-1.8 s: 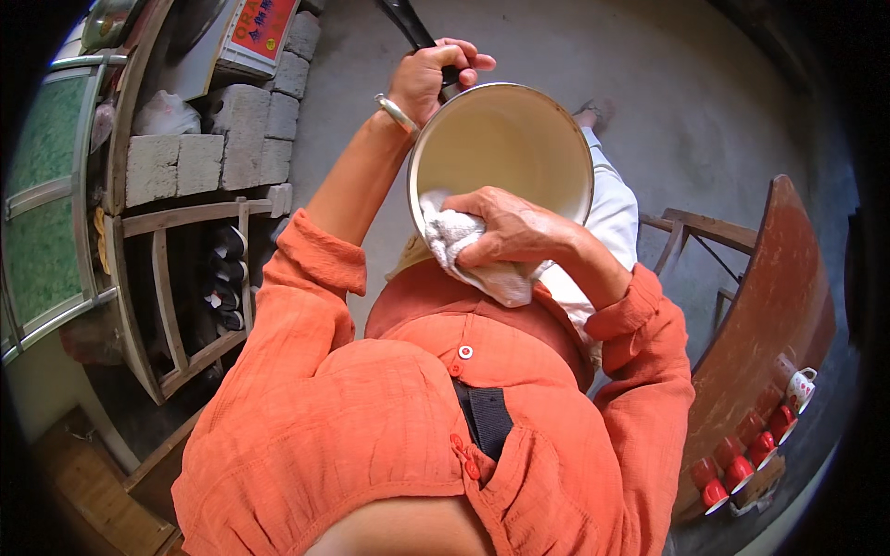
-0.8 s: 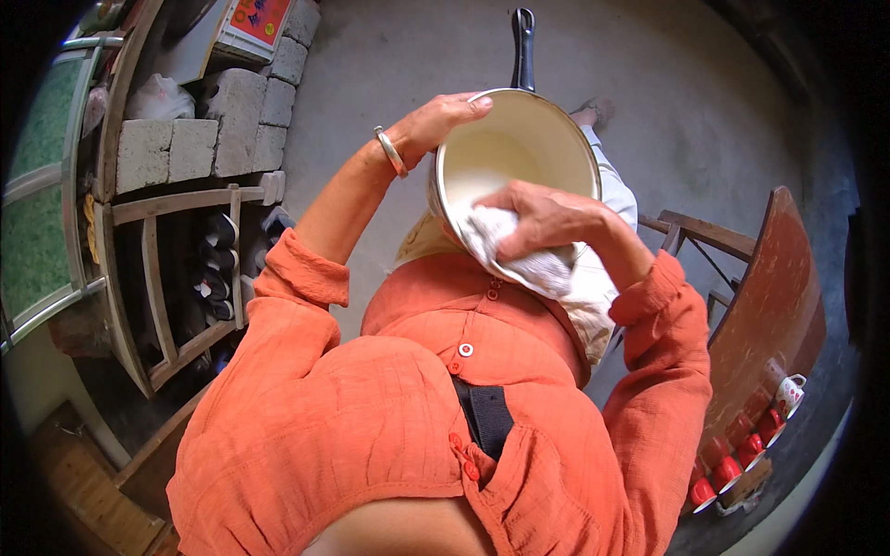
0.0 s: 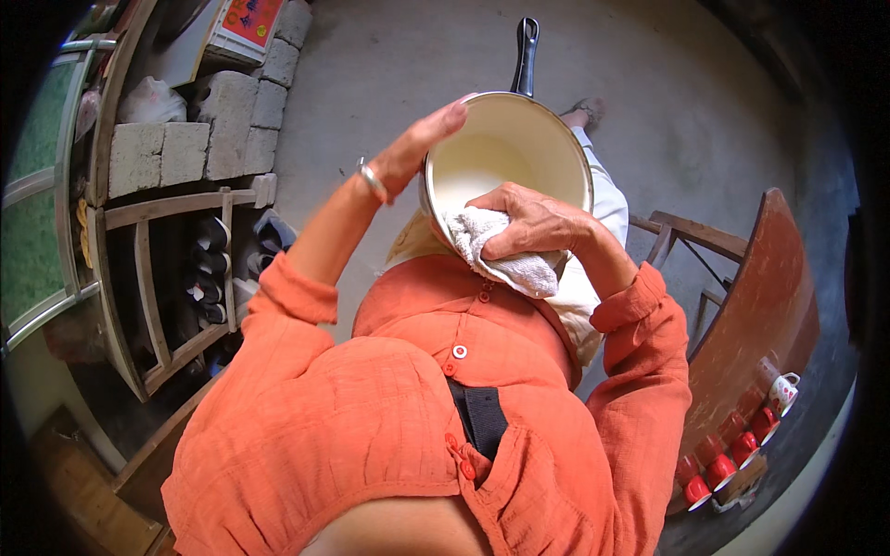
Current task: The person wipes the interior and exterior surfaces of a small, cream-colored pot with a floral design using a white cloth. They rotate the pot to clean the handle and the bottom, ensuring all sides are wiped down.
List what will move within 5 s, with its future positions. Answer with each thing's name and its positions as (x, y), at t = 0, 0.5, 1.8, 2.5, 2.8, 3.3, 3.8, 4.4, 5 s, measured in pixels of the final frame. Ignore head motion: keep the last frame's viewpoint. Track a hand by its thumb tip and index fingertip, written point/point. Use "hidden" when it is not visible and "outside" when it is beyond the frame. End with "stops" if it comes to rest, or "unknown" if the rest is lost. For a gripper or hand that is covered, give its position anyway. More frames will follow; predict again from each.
cream floral pot with black handle: (505, 174) (493, 171) (489, 168) (505, 172) (502, 170) (500, 169) (495, 165) (486, 154) (492, 161)
white cloth: (498, 252) (441, 185) (466, 236) (495, 242) (480, 235) (478, 234) (507, 240) (567, 141) (484, 143)
left hand: (467, 108)/(483, 108) (461, 87)/(464, 109) (425, 143)/(437, 119) (479, 115)/(481, 125) (465, 116)/(465, 124) (444, 154)/(447, 122) (440, 118)/(456, 114) (426, 111)/(441, 118) (431, 117)/(445, 110)
right hand: (493, 254)/(475, 238) (430, 136)/(419, 138) (448, 228)/(441, 220) (484, 244)/(468, 234) (471, 236)/(456, 221) (463, 228)/(450, 216) (516, 254)/(497, 233) (541, 182)/(538, 155) (503, 169)/(488, 142)

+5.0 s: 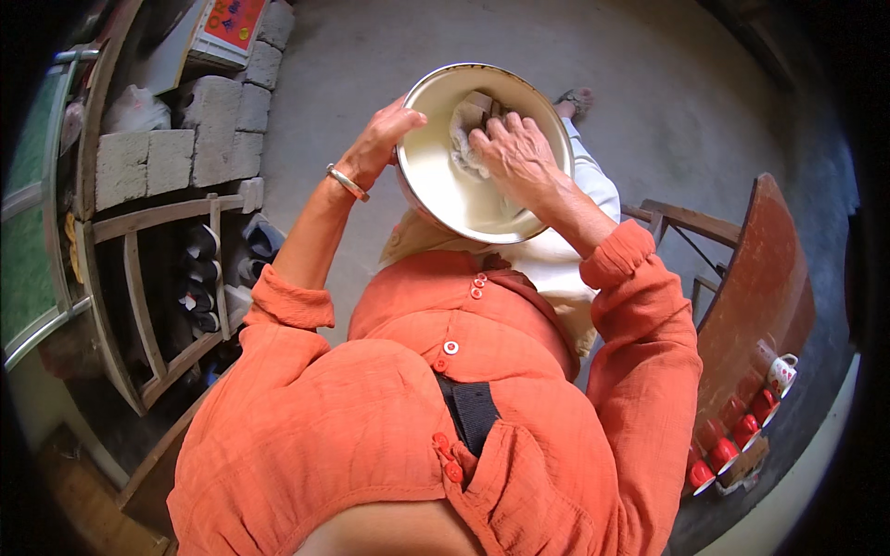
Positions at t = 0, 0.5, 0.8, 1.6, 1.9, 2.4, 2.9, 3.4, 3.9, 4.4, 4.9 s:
cream floral pot with black handle: (483, 154) (477, 149) (477, 146) (484, 152) (478, 158) (478, 151) (453, 147) (453, 131) (447, 138) stops
white cloth: (473, 136) (483, 155) (484, 150) (460, 160) (469, 166) (442, 133) (536, 86) (551, 150) (654, 190) (590, 173) (581, 185)
left hand: (419, 112)/(432, 104) (400, 109)/(415, 116) (398, 108)/(413, 114) (416, 123)/(435, 98) (407, 135)/(424, 113) (404, 130)/(423, 110) (377, 127)/(403, 130) (488, 219)/(488, 145) (481, 210)/(466, 204) (470, 207)/(458, 200) (469, 211)/(458, 204)
right hand: (493, 161)/(476, 136) (571, 290)/(600, 272) (561, 286)/(591, 265) (436, 164)/(420, 152) (488, 180)/(480, 167) (452, 146)/(439, 133) (553, 119)/(561, 78) (544, 187)/(561, 145) (663, 207)/(676, 188) (570, 205)/(582, 170) (523, 206)/(539, 164)

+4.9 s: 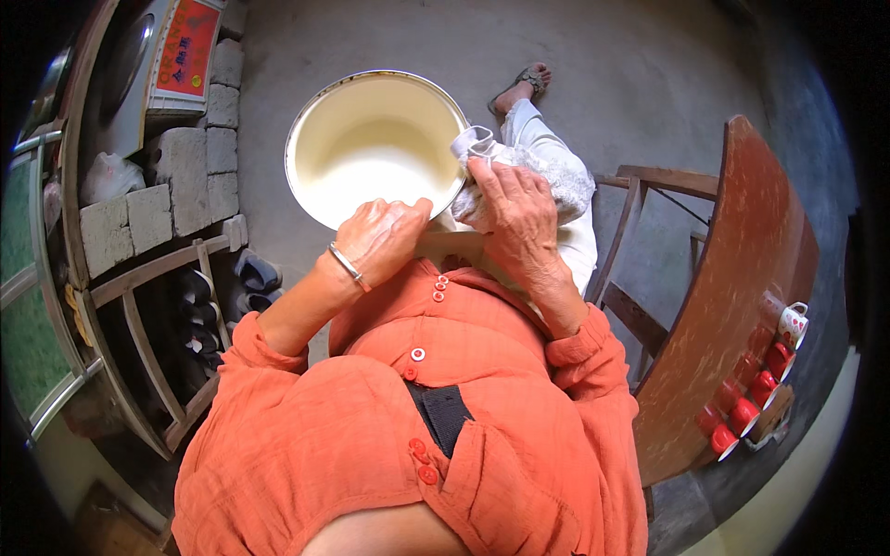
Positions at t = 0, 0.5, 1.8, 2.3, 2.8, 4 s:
cream floral pot with black handle: (378, 153) (375, 154) (379, 154) (373, 152) (443, 156) (435, 180)
white cloth: (528, 174) (597, 173) (516, 139) (557, 159) (528, 26) outside
left hand: (421, 222)/(409, 217) (421, 216)/(409, 214) (422, 219)/(412, 215) (420, 212)/(404, 210) (447, 174)/(446, 172) (422, 218)/(431, 209)
right hand: (473, 207)/(478, 162) (584, 183)/(595, 158) (510, 184)/(538, 120) (547, 197)/(572, 144) (496, 78)/(494, 55) outside

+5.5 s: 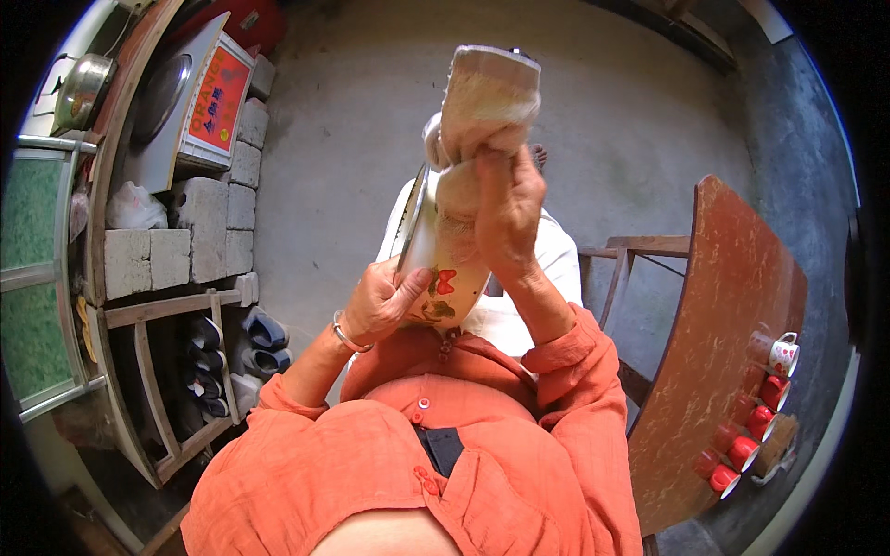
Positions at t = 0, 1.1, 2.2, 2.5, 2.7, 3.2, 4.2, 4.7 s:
cream floral pot with black handle: (442, 257) (438, 264) (396, 258) (395, 241) (397, 253) (387, 259) (402, 251) (411, 253)
white cloth: (483, 125) (432, 160) (368, 187) (394, 150) (381, 197) (369, 176) (407, 165) (420, 156)
left hand: (426, 274)/(432, 266) (411, 303)/(414, 300) (382, 291)/(372, 256) (378, 297)/(368, 255) (376, 287)/(367, 249) (332, 262)/(367, 228) (361, 259)/(378, 267) (370, 268)/(388, 270)
right hand: (490, 145)/(477, 124) (461, 174)/(453, 184) (388, 216)/(383, 205) (412, 161)/(406, 149) (370, 256)/(360, 241) (387, 195)/(381, 185) (411, 202)/(417, 184) (448, 168)/(433, 155)

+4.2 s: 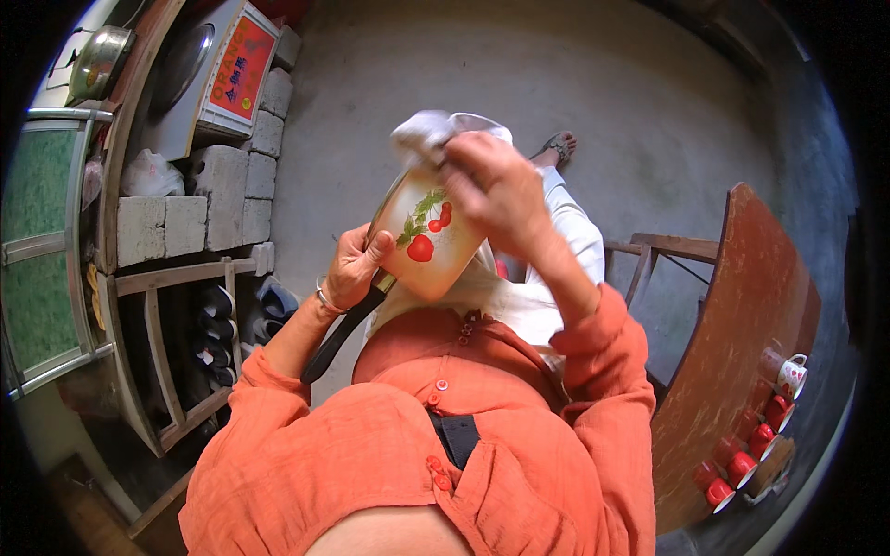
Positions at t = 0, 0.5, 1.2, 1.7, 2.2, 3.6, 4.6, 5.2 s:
cream floral pot with black handle: (430, 229) (439, 232) (418, 242) (426, 250) (414, 245) (420, 247) (425, 236) (435, 240)
white cloth: (442, 139) (455, 132) (423, 138) (447, 164) (434, 167) (435, 170) (425, 185) (425, 195)
left hand: (386, 235)/(403, 243) (395, 245)/(413, 247) (374, 243)/(385, 254) (399, 240)/(410, 240) (395, 221)/(407, 227) (394, 229)/(410, 218) (401, 274)/(426, 230) (390, 297)/(422, 267)
right hand: (445, 178)/(451, 161) (483, 146)/(468, 132) (454, 158)/(448, 153) (425, 225)/(438, 202) (415, 216)/(418, 196) (420, 221)/(435, 199) (427, 233)/(428, 209) (411, 256)/(422, 229)

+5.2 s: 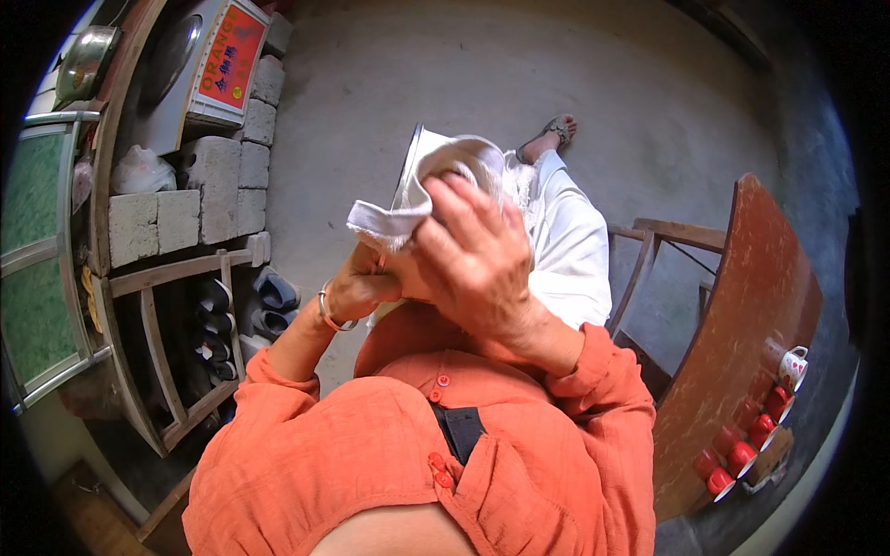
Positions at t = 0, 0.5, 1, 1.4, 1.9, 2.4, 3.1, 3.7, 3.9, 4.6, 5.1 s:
cream floral pot with black handle: (438, 229) (449, 242) (439, 250) (436, 251) (449, 243) (448, 254) (445, 238) (453, 229) (456, 238) (438, 214) (441, 221)
white cloth: (428, 183) (438, 140) (426, 187) (426, 135) (435, 130) (436, 151) (441, 170) (425, 123) (433, 136) (415, 182) (448, 127)
left hand: (391, 290)/(425, 257) (390, 319)/(421, 313) (381, 281)/(412, 232) (374, 302)/(409, 246) (389, 313)/(422, 273) (400, 277)/(435, 244) (404, 284)/(431, 250) (410, 285)/(444, 233) (422, 259)/(458, 216) (400, 267)/(419, 233) (394, 270)/(422, 227)
right hand: (414, 248)/(426, 220) (456, 171)/(456, 154) (408, 256)/(414, 224) (440, 158)/(441, 156) (455, 138)/(445, 132) (437, 199)/(452, 187) (431, 223)/(436, 199) (443, 144)/(449, 139) (447, 162)/(454, 157) (414, 232)/(419, 212) (474, 147)/(465, 136)

